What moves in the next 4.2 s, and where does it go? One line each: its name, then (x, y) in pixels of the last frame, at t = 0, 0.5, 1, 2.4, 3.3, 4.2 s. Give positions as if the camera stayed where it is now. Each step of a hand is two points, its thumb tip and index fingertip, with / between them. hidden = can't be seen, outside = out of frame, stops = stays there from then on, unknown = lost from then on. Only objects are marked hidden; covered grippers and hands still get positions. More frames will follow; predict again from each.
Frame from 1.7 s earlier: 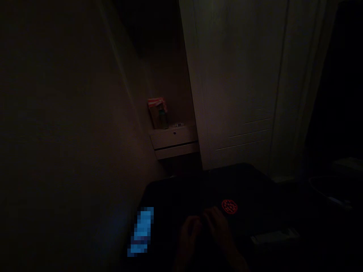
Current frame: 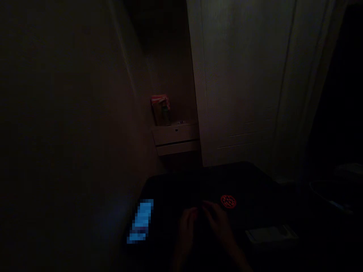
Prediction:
small red paper piece: (196, 210) (197, 210) (197, 210) (197, 212) (199, 213) (198, 217)
left hand: (194, 212)/(198, 210) (196, 212)/(200, 215) stops
right hand: (205, 207)/(202, 203) (202, 211)/(200, 206) (202, 215)/(197, 209) (201, 216)/(197, 214) (208, 204)/(208, 207) (211, 217)/(210, 220)

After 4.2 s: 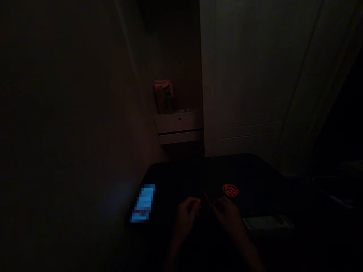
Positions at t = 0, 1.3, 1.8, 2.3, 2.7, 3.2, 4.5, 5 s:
small red paper piece: (199, 203) (200, 203) (199, 204) (199, 204) (198, 205) (196, 204) (191, 200) (189, 202)
left hand: (200, 200)/(202, 203) (199, 200)/(202, 203) (199, 199)/(202, 203) (198, 199)/(202, 203) (198, 199)/(202, 203) (195, 197)/(197, 195) (190, 200)/(193, 199) (190, 200)/(192, 200)
right hand: (212, 203)/(210, 207) (212, 203)/(209, 198) (213, 204)/(209, 199) (216, 204)/(210, 202) (216, 206)/(210, 205) (205, 208)/(201, 203) (194, 206)/(189, 201) (193, 208)/(188, 203)

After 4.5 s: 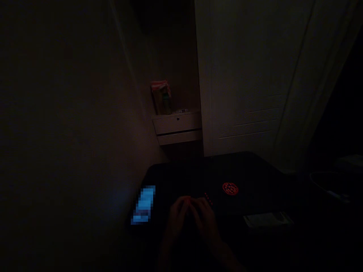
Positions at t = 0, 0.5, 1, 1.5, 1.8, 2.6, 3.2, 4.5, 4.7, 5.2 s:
left hand: (189, 200)/(192, 199) (189, 200)/(191, 200) (189, 199)/(190, 208) (187, 200)/(190, 209) (186, 199)/(191, 199) (187, 199)/(190, 204) (184, 198)/(189, 207) (191, 201)/(193, 206) (192, 202)/(193, 206) (188, 201)/(189, 205)
right hand: (193, 206)/(187, 201) (192, 208)/(187, 203) (192, 209)/(187, 202) (191, 207)/(187, 202) (191, 206)/(187, 201) (192, 207)/(188, 200) (190, 210)/(187, 203) (195, 205)/(191, 208) (195, 205)/(191, 208) (190, 205)/(189, 204)

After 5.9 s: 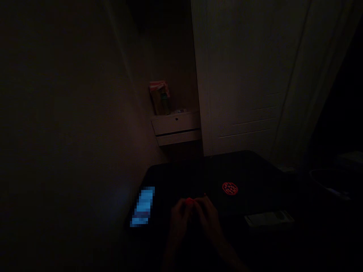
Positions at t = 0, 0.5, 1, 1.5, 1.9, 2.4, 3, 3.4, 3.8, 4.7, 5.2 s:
right hand: (197, 203)/(193, 204) (194, 207)/(191, 199) (196, 204)/(192, 204) (198, 205)/(191, 201) (194, 206)/(191, 201) (195, 204)/(191, 203) (195, 205)/(190, 203) (192, 209)/(190, 199) (194, 205)/(191, 200) stops

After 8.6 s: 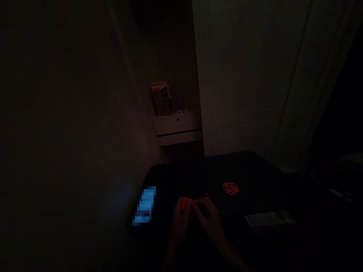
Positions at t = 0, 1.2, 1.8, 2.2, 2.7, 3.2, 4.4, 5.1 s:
right hand: (195, 205)/(193, 205) (197, 203)/(196, 204) (198, 202)/(195, 202) (200, 201)/(197, 199) (202, 200)/(197, 197) (199, 202)/(195, 202) (200, 203)/(197, 211) (194, 208)/(196, 217)

